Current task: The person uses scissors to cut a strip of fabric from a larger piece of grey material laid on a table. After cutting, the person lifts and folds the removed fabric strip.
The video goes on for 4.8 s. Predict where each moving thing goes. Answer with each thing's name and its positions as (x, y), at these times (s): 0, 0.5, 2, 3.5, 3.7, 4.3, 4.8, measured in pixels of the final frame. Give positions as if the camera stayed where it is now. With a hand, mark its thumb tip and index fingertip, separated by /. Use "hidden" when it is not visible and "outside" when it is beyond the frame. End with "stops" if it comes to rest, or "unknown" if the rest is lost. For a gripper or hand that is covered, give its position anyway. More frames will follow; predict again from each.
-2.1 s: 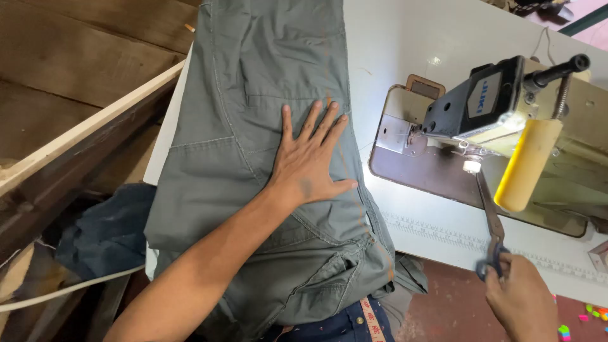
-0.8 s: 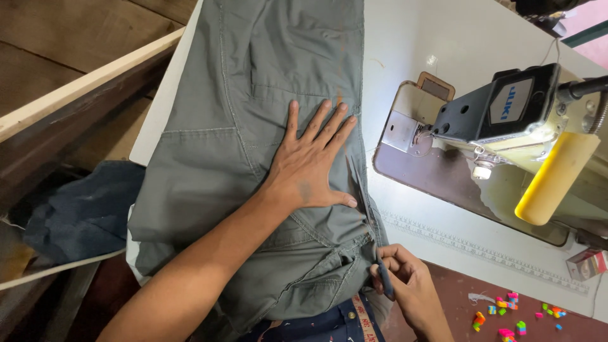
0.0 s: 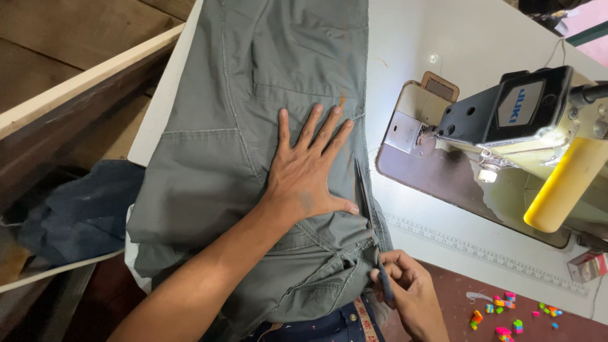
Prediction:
grey cargo trousers: (263, 157) (262, 157) (266, 167) (266, 167) (266, 166) (272, 169) (272, 171)
left hand: (358, 214)/(351, 121) (359, 214)/(350, 120) (350, 190)/(342, 136) (340, 160)/(334, 115) (340, 162)/(336, 115) (345, 154)/(345, 107) (343, 152)/(344, 107)
right hand: (372, 270)/(374, 266) (372, 263)/(374, 260) (365, 267)/(368, 268) (361, 253)/(364, 255) (363, 258)/(366, 256) (366, 273)/(366, 274) (364, 273)/(366, 276)

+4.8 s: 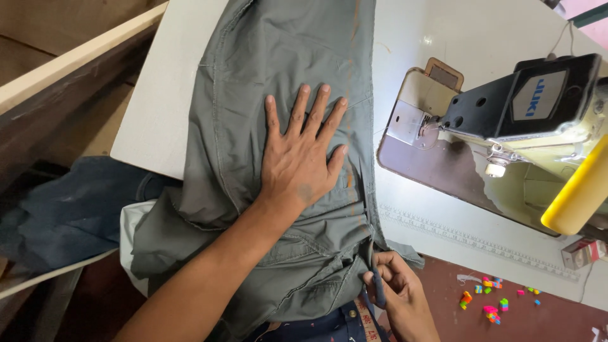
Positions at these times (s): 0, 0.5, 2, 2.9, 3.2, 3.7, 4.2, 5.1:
dark-handled tailor scissors: (371, 236) (369, 232) (369, 214) (371, 222) (368, 209) (369, 210) (370, 224) (370, 220)
left hand: (345, 146)/(345, 98) (346, 148)/(346, 99) (349, 114)/(348, 65) (345, 126)/(341, 77) (344, 128)/(342, 79) (344, 130)/(342, 81) (345, 137)/(344, 90) (350, 141)/(351, 92)
right hand: (366, 269)/(367, 272) (364, 267)/(366, 269) (371, 243)/(370, 249) (365, 255)/(369, 255) (366, 238)/(365, 240) (363, 239)/(366, 241) (365, 259)/(365, 257) (369, 260)/(373, 259)

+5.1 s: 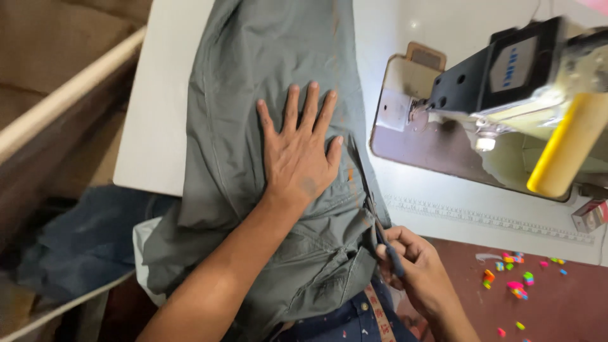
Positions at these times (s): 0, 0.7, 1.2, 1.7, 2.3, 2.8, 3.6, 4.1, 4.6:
dark-handled tailor scissors: (372, 211) (393, 214) (379, 217) (367, 186) (366, 190) (368, 190) (367, 209) (368, 207) (373, 213)
grey cargo trousers: (269, 171) (290, 157) (291, 154) (276, 155) (270, 162) (274, 164) (282, 160) (284, 153) (275, 164)
left hand: (340, 137)/(334, 90) (362, 106)/(344, 54) (362, 116)/(357, 71) (344, 97)/(350, 63) (334, 95)/(341, 59) (333, 108)/(335, 66) (314, 42)/outside outside (345, 125)/(341, 75)
right hand: (376, 249)/(380, 249) (407, 254)/(407, 257) (387, 252)/(386, 253) (365, 217)/(369, 222) (364, 225)/(370, 228) (366, 228)/(372, 228) (371, 249)/(376, 246) (380, 247)/(374, 242) (376, 248)/(381, 248)

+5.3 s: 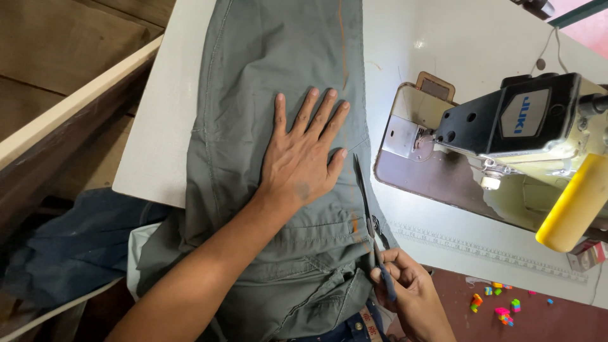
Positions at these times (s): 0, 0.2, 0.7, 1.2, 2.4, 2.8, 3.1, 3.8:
dark-handled tailor scissors: (371, 230) (371, 223) (370, 226) (368, 216) (368, 217) (368, 221) (368, 215) (367, 213)
left hand: (346, 150)/(347, 103) (346, 155)/(346, 108) (344, 164)/(342, 116) (343, 170)/(339, 120) (338, 148)/(338, 101) (335, 149)/(337, 102) (334, 148)/(332, 101) (332, 150)/(330, 104)
right hand: (372, 269)/(377, 270) (368, 257)/(372, 257) (368, 259)/(372, 257) (366, 253)/(374, 258) (366, 252)/(371, 255) (368, 259)/(375, 264) (372, 245)/(371, 251) (365, 254)/(370, 254)

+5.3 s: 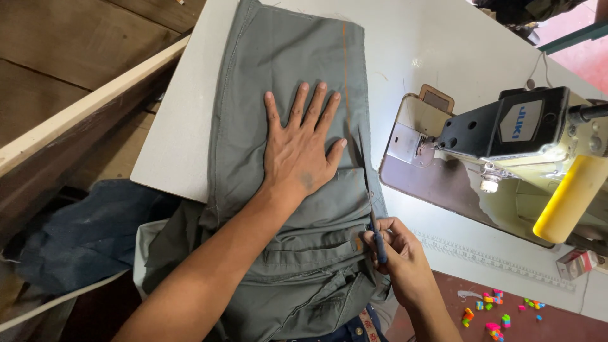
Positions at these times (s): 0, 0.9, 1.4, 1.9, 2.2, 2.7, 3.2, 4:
dark-handled tailor scissors: (371, 198) (369, 191) (367, 185) (365, 183) (366, 181) (363, 167) (361, 150) (358, 128)
left hand: (345, 139)/(337, 93) (345, 151)/(337, 104) (345, 122)/(339, 74) (343, 126)/(334, 77) (343, 125)/(335, 78) (339, 124)/(334, 77) stops
right hand: (366, 232)/(375, 239) (365, 227)/(373, 232) (365, 222)/(374, 227) (363, 217)/(373, 222) (365, 214)/(375, 222) (361, 203)/(367, 205) (360, 182)/(365, 184) (356, 159)/(361, 163)

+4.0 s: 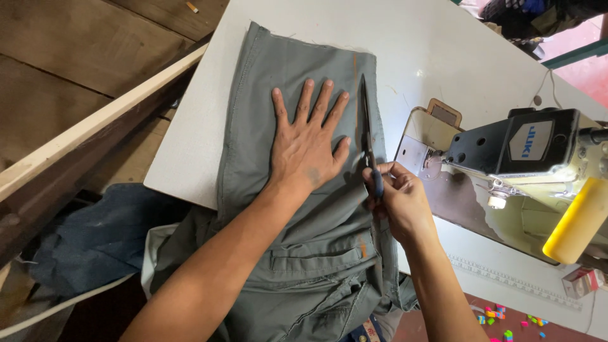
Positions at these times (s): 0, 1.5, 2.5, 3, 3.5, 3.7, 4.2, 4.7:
dark-handled tailor scissors: (369, 143) (375, 117) (515, 276) (524, 266) (533, 255) (533, 255) (515, 251) (513, 253)
grey cargo trousers: (290, 204) (290, 204) (293, 195) (304, 158) (309, 154) (311, 152) (294, 165) (283, 171)
narrow grey fabric strip: (389, 258) (389, 258) (473, 314) (480, 292) (491, 305) (496, 311) stops
left hand: (347, 138)/(347, 91) (347, 140)/(349, 92) (371, 134)/(361, 86) unknown
right hand: (364, 171)/(369, 174) (363, 138)/(369, 144) (486, 283)/(495, 265) (386, 242)/(390, 246) (443, 317)/(450, 310) (473, 298)/(482, 295) (513, 281)/(525, 274) (499, 288)/(507, 278)

